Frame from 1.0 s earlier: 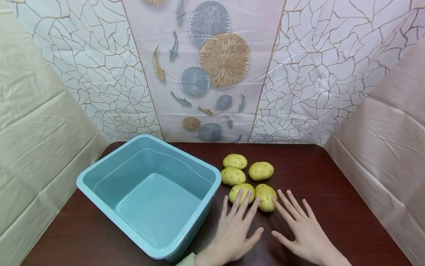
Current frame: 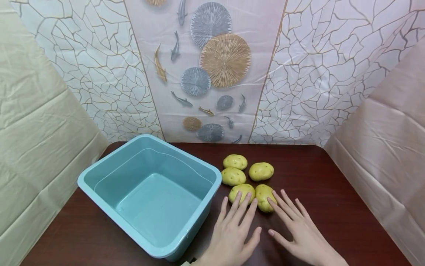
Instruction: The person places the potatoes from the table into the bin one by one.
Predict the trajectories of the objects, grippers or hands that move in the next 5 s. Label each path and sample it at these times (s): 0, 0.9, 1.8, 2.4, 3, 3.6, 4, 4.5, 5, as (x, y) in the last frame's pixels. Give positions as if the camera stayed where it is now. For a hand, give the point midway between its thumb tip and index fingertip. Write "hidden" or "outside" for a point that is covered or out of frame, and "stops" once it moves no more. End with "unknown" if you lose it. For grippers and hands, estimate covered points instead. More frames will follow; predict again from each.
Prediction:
left hand: (262, 213) (246, 222) (195, 211) (167, 211) (156, 206) (148, 199) (139, 194) (122, 184) (116, 175)
right hand: (271, 213) (268, 209) (265, 207) (259, 204) (256, 200) (257, 198) stops

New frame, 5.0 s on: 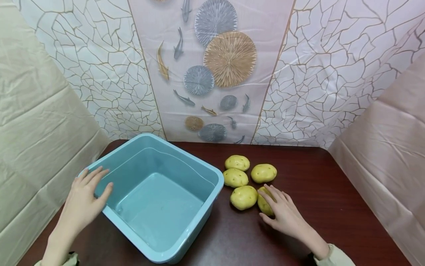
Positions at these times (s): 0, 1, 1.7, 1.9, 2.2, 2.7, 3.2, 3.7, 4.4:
left hand: (116, 175) (118, 161) stops

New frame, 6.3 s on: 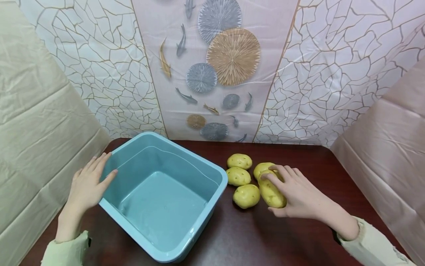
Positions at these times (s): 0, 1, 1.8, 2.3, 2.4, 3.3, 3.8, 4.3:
yellow potato: (272, 189) (266, 184) (252, 177) (239, 172) (238, 172) (222, 170) (215, 169) (211, 169)
right hand: (269, 193) (264, 188) (248, 182) (236, 178) (235, 178) (220, 176) (214, 176) (208, 176)

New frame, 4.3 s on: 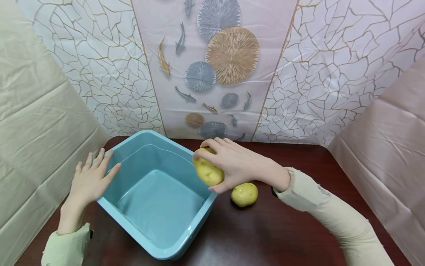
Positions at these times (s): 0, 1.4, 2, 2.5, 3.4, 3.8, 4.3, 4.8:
yellow potato: (209, 167) (187, 178) (180, 179) (180, 183) (183, 186) (182, 187) (197, 205) (197, 205)
right hand: (207, 174) (187, 185) (180, 187) (180, 190) (182, 195) (182, 195) (181, 192) (182, 190)

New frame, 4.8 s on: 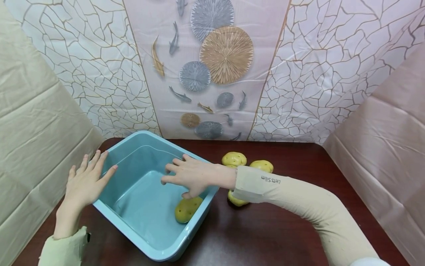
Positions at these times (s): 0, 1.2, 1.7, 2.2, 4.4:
right hand: (178, 191) (180, 187) (179, 187) (180, 185) (199, 183)

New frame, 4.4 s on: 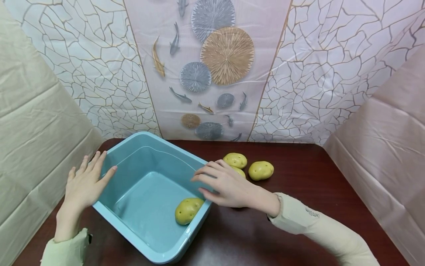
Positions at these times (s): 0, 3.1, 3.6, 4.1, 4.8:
right hand: (200, 184) (237, 187) (240, 187) (243, 188) (244, 191)

